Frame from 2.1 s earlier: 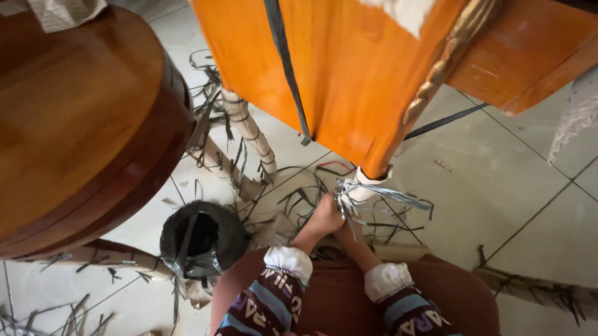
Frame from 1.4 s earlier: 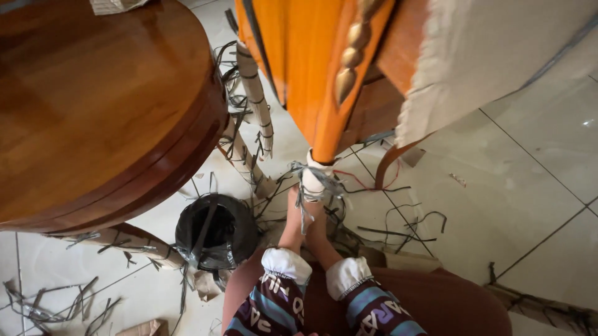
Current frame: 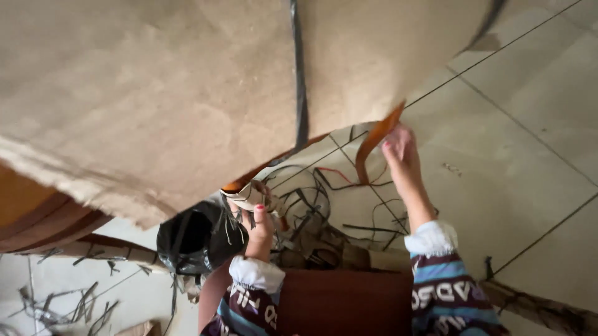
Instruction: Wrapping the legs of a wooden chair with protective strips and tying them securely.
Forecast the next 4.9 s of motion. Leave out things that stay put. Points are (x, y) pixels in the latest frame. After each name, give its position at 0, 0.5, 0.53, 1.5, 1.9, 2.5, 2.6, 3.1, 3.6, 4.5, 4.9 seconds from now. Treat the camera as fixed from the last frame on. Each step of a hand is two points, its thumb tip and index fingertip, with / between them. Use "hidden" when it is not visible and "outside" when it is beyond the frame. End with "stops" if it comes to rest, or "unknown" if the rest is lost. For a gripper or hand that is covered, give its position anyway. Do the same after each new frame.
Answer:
orange wooden chair with cardboard cover: (252, 93) (268, 97) (267, 95) (308, 76) (319, 78) (309, 94) (305, 95) (309, 135) stops
black plastic tying strip: hidden hidden hidden hidden hidden hidden hidden hidden (297, 249) (321, 213) (328, 216)
left hand: (260, 206)/(239, 190) (240, 204)/(247, 195) (243, 204)/(249, 192) (256, 179)/(251, 173) (259, 176)/(249, 170) (244, 165)/(238, 160) (240, 164)/(243, 161) (293, 227)/(259, 213) (351, 284)/(344, 281) (339, 216)/(335, 222) (326, 204)/(318, 203)
right hand: (386, 140)/(395, 126) (410, 112)/(403, 102) (410, 114)/(404, 104) (431, 139)/(411, 126) (427, 155)/(410, 141) (417, 165)/(381, 164) (410, 170)/(387, 163) (341, 264)/(343, 255) (335, 250)/(337, 240) (341, 232)/(347, 222) (335, 241)/(337, 235)

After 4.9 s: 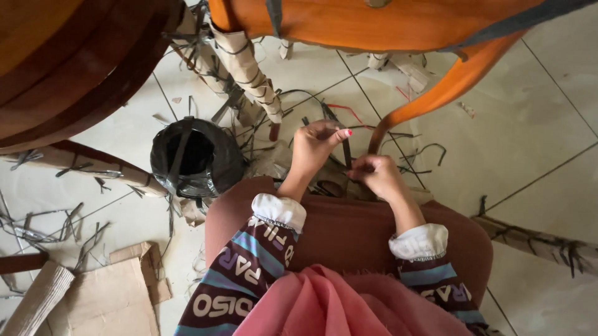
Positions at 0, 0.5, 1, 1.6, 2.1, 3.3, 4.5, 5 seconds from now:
black plastic tying strip: (346, 147) (348, 152) (364, 154) (368, 148) (365, 148) (366, 152) (366, 163) (366, 164)
left hand: (350, 133)/(340, 131) (354, 136)/(351, 141) (373, 161)/(376, 164) (368, 152)/(364, 149) (362, 152)/(364, 148) (359, 153)/(363, 151) (367, 162)/(368, 160) (367, 163)/(366, 160)
right hand: (348, 174)/(350, 169) (355, 169)/(355, 153) (367, 151)/(365, 154) (374, 147)/(374, 148) (371, 149)/(371, 151) (370, 157)/(370, 160) (371, 158)/(373, 153) (373, 157)/(373, 153)

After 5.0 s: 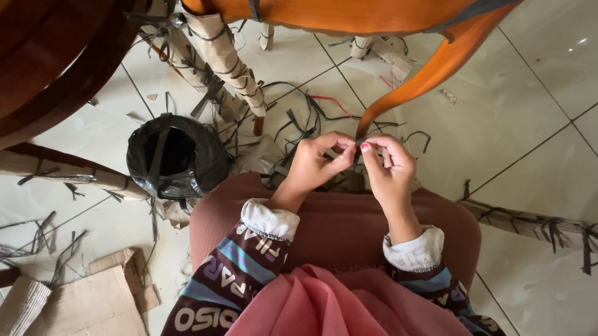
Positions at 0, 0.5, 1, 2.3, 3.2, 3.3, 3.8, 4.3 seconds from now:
right hand: (364, 144)/(364, 140) (362, 151)/(357, 139) (368, 152)/(366, 137) (367, 147)/(374, 131) (358, 154)/(367, 152) (358, 154)/(369, 154) (358, 158)/(366, 145) (357, 157)/(361, 155)

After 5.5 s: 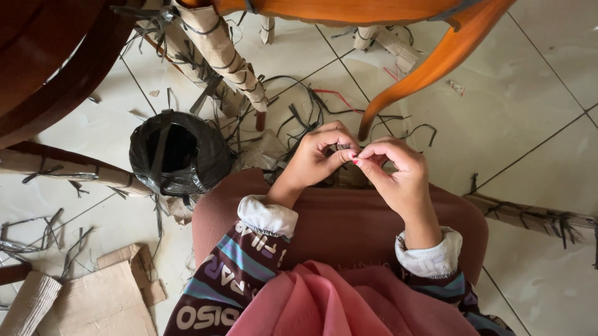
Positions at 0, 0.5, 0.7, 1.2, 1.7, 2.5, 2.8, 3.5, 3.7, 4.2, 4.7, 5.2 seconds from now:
black plastic tying strip: (353, 153) (353, 149) (356, 147) (364, 151) (362, 156) (360, 159) (361, 160) (363, 161) (363, 162) (359, 156) stops
left hand: (361, 154)/(357, 154) (360, 150)/(357, 149) (362, 155)/(358, 149) (363, 150)/(357, 154) (361, 147)/(362, 151) (357, 149)/(355, 131) (356, 148)/(356, 131) (364, 161)/(362, 152) (362, 159)/(362, 152) (355, 152)/(355, 156) (354, 152)/(355, 149) (361, 156)/(361, 144)
right hand: (358, 156)/(363, 155) (363, 152)/(368, 151) (368, 149)/(374, 148) (377, 152)/(374, 135) (370, 148)/(370, 141) (367, 148)/(368, 137) (368, 149)/(371, 142) (368, 149)/(370, 145) (368, 150)/(368, 146) (362, 151)/(362, 148) (366, 150)/(367, 146) (366, 149)/(366, 144)

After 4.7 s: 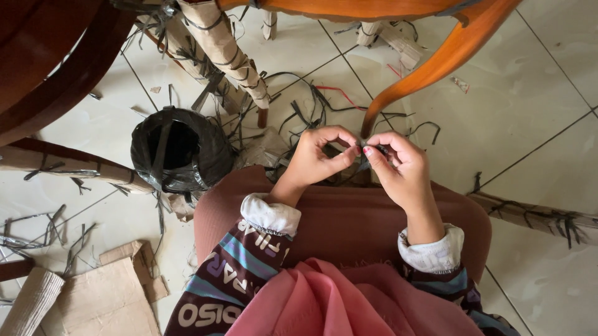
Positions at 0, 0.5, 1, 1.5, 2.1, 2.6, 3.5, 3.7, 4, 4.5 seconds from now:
black plastic tying strip: (363, 154) (364, 152) (364, 151) (345, 153) (383, 131) (355, 142) (338, 133) (335, 130) (344, 135) (362, 137)
left hand: (358, 150)/(358, 147) (365, 154)/(365, 141) (360, 143)/(363, 139) (323, 107)/(331, 109) (343, 145)/(334, 137) (313, 135)/(318, 131) (349, 134)/(341, 136) (340, 121)/(324, 139) (359, 135)/(343, 140) (359, 141)/(356, 142)
right hand: (370, 148)/(371, 144) (370, 146)/(370, 141) (369, 144)/(371, 140) (374, 142)/(375, 142) (420, 120)/(417, 126) (388, 138)/(390, 132) (351, 153)/(358, 136) (354, 149)/(354, 148) (353, 150)/(356, 135) (362, 139)/(368, 137)

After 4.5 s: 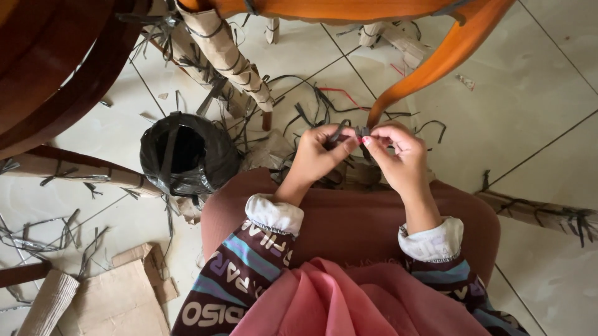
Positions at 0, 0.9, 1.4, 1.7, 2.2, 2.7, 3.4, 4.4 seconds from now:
black plastic tying strip: (362, 136) (359, 137) (348, 140) (354, 144) (375, 117) (397, 89) (359, 140) (332, 137)
split-off black plastic strip: (338, 133) (337, 133) (315, 121) (304, 113) (335, 166) (339, 154) hidden hidden
left hand: (359, 141)/(356, 142) (359, 137)/(358, 137) (330, 113)/(336, 117) (315, 110)/(321, 111) (353, 176)/(337, 170) (355, 163)/(348, 150) (331, 143)/(339, 137) (337, 127)/(320, 101)
right hand: (362, 139)/(368, 136) (365, 135)/(363, 131) (358, 146)/(365, 135) (367, 142)/(369, 144) (411, 114)/(401, 134) (433, 119)/(418, 130) (380, 131)/(371, 129) (365, 152)/(362, 151)

